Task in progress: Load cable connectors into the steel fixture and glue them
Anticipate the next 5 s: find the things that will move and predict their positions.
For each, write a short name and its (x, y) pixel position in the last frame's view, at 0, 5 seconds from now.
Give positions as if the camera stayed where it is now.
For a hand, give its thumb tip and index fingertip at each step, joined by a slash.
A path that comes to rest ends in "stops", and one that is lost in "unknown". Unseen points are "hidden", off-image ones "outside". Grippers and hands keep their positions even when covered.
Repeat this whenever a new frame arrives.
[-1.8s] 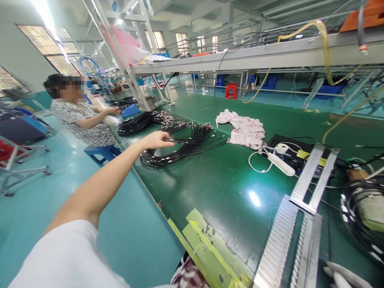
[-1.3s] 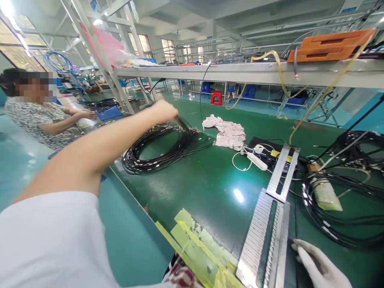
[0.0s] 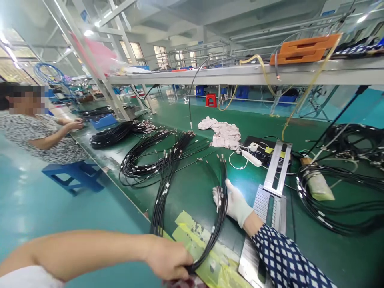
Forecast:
bundle of black cables with metal connectors: (191, 266) (202, 215)
right hand: (227, 177)/(219, 184) (355, 286)/(319, 287)

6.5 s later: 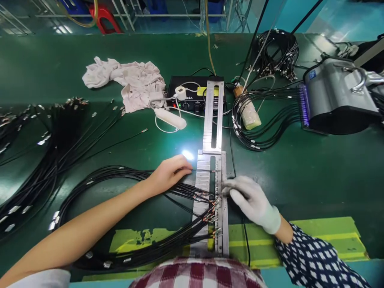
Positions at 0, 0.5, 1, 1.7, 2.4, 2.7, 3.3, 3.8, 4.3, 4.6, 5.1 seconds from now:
bundle of black cables with metal connectors: (65, 210) (85, 187) (89, 187) (81, 200) (84, 196) (87, 193) (86, 195) (83, 200) (88, 196) (91, 195) (73, 210)
left hand: (191, 170)/(193, 172) (188, 158)/(197, 160) (188, 162)/(200, 162) (196, 179)/(196, 183) (192, 164)/(198, 165) (190, 165)/(197, 165) (188, 166)/(199, 165) (192, 169)/(195, 170) (197, 167)/(204, 169) (199, 168)/(206, 169) (193, 172)/(202, 168)
right hand: (230, 187)/(222, 182) (234, 160)/(229, 158) (233, 161)/(228, 159) (233, 161)/(227, 159) (232, 161)/(227, 159) (233, 161)/(227, 159) (232, 161)/(227, 160) (233, 161)/(227, 160) (232, 161)/(227, 160) (232, 161)/(227, 160) (219, 167)/(219, 157)

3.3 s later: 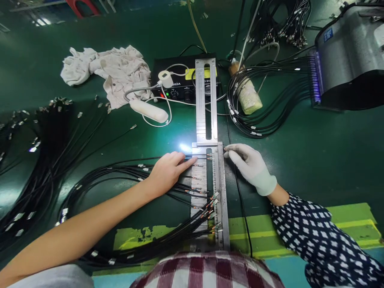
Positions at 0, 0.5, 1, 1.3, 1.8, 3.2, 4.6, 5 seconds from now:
bundle of black cables with metal connectors: (68, 204) (63, 211) (69, 206) (71, 205) (61, 218) (52, 220) (54, 217) (60, 213)
left hand: (183, 162)/(196, 158) (187, 165)/(190, 165) (192, 162)/(201, 163) (194, 163)/(203, 163) (189, 167)/(199, 161) (193, 159)/(193, 162) (188, 164)/(190, 166) (184, 165)/(194, 163)
right hand: (230, 152)/(225, 151) (231, 152)/(225, 151) (231, 152)/(225, 151) (230, 152)/(225, 152) (216, 160)/(217, 148) (230, 151)/(228, 143) (229, 151)/(226, 146) (229, 151)/(226, 147)

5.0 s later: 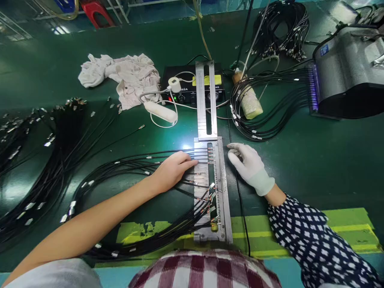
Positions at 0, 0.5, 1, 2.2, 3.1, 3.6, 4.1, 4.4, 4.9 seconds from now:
bundle of black cables with metal connectors: (76, 200) (78, 197) (62, 214) (69, 203) (67, 209) (81, 199) (86, 195) (74, 206) (64, 214)
left hand: (187, 164)/(197, 162) (191, 168)/(200, 164) (189, 175)/(192, 169) (193, 171)/(204, 167) (195, 172)/(202, 173) (198, 173)/(205, 172) (198, 174)/(206, 172) (195, 178)/(204, 172) (192, 178)/(196, 177)
right hand: (230, 152)/(227, 148) (230, 153)/(227, 149) (229, 153)/(227, 149) (230, 152)/(226, 151) (231, 160)/(228, 160) (231, 161)/(227, 161) (231, 162)/(227, 161) (232, 161)/(228, 161) (224, 188)/(218, 184)

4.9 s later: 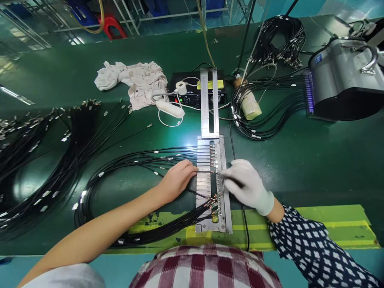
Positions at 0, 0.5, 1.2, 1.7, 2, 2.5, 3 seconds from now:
bundle of black cables with metal connectors: (84, 194) (99, 181) (92, 189) (95, 185) (100, 183) (101, 181) (105, 180)
left hand: (195, 172)/(199, 172) (194, 171)/(199, 171) (192, 195)/(195, 190) (194, 174)/(200, 174) (193, 174)/(200, 173) stops
right hand: (225, 180)/(219, 177) (232, 160)/(227, 160) stops

